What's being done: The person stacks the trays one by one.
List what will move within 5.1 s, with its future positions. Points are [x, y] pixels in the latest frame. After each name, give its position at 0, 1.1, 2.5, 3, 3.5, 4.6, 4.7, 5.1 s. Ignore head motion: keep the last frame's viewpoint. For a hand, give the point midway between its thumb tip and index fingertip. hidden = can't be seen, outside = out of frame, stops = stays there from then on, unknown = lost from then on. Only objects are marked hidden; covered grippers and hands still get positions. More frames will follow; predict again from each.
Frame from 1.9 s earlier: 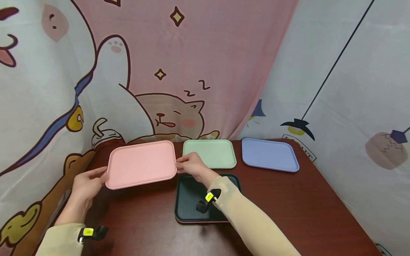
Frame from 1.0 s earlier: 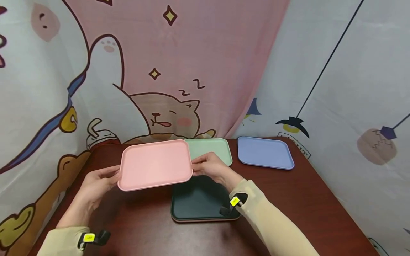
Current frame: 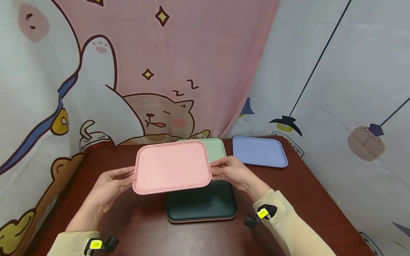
pink tray: [172, 166] [189, 172] [199, 186] [200, 188] [200, 191] [201, 193] stops
left hand: [139, 173] [156, 176] [167, 188] [169, 191] [169, 193] [171, 197] stops
right hand: [213, 170] [231, 179] [240, 193] [240, 195] [240, 196] [241, 200] [241, 200] unknown

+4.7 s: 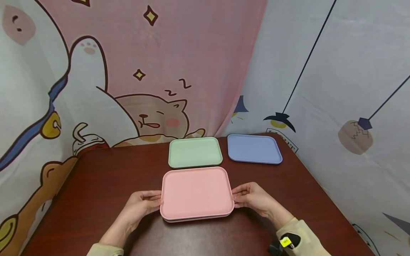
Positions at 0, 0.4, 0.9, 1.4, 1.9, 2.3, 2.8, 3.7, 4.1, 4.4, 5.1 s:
left hand: [166, 198] [167, 198] [167, 199] [167, 199] [167, 199] [167, 199] [167, 198] [163, 193] [162, 184] [162, 176] [165, 167]

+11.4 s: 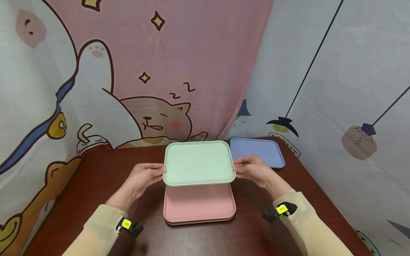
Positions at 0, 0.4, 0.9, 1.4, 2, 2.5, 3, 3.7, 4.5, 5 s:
light green tray: [199, 163] [199, 165] [199, 169] [200, 175] [199, 180] [200, 184] [200, 187] [200, 191] stops
left hand: [169, 168] [169, 170] [169, 174] [169, 180] [169, 184] [170, 190] [170, 192] [171, 196] stops
right hand: [237, 167] [238, 169] [239, 173] [239, 179] [239, 184] [239, 188] [239, 190] [238, 194] unknown

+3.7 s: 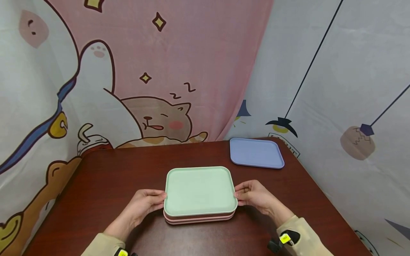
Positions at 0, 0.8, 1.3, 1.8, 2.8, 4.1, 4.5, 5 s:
left hand: [171, 196] [171, 197] [170, 197] [170, 198] [170, 199] [175, 176] [184, 165] [201, 156]

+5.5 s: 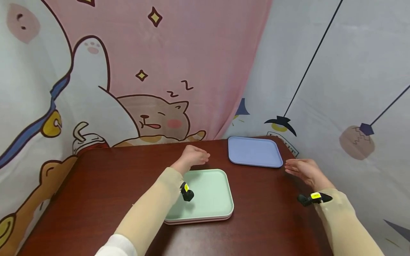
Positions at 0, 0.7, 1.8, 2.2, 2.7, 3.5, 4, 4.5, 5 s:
blue tray: [255, 151] [255, 151] [255, 152] [257, 152] [256, 148] [247, 148] [240, 153] [228, 160] [218, 169]
left hand: [213, 155] [227, 155] [234, 155] [237, 154] [233, 150] [221, 153] [211, 159] [199, 169] [188, 178]
right hand: [293, 162] [290, 162] [290, 162] [292, 162] [289, 161] [284, 161] [278, 166] [268, 173] [258, 180]

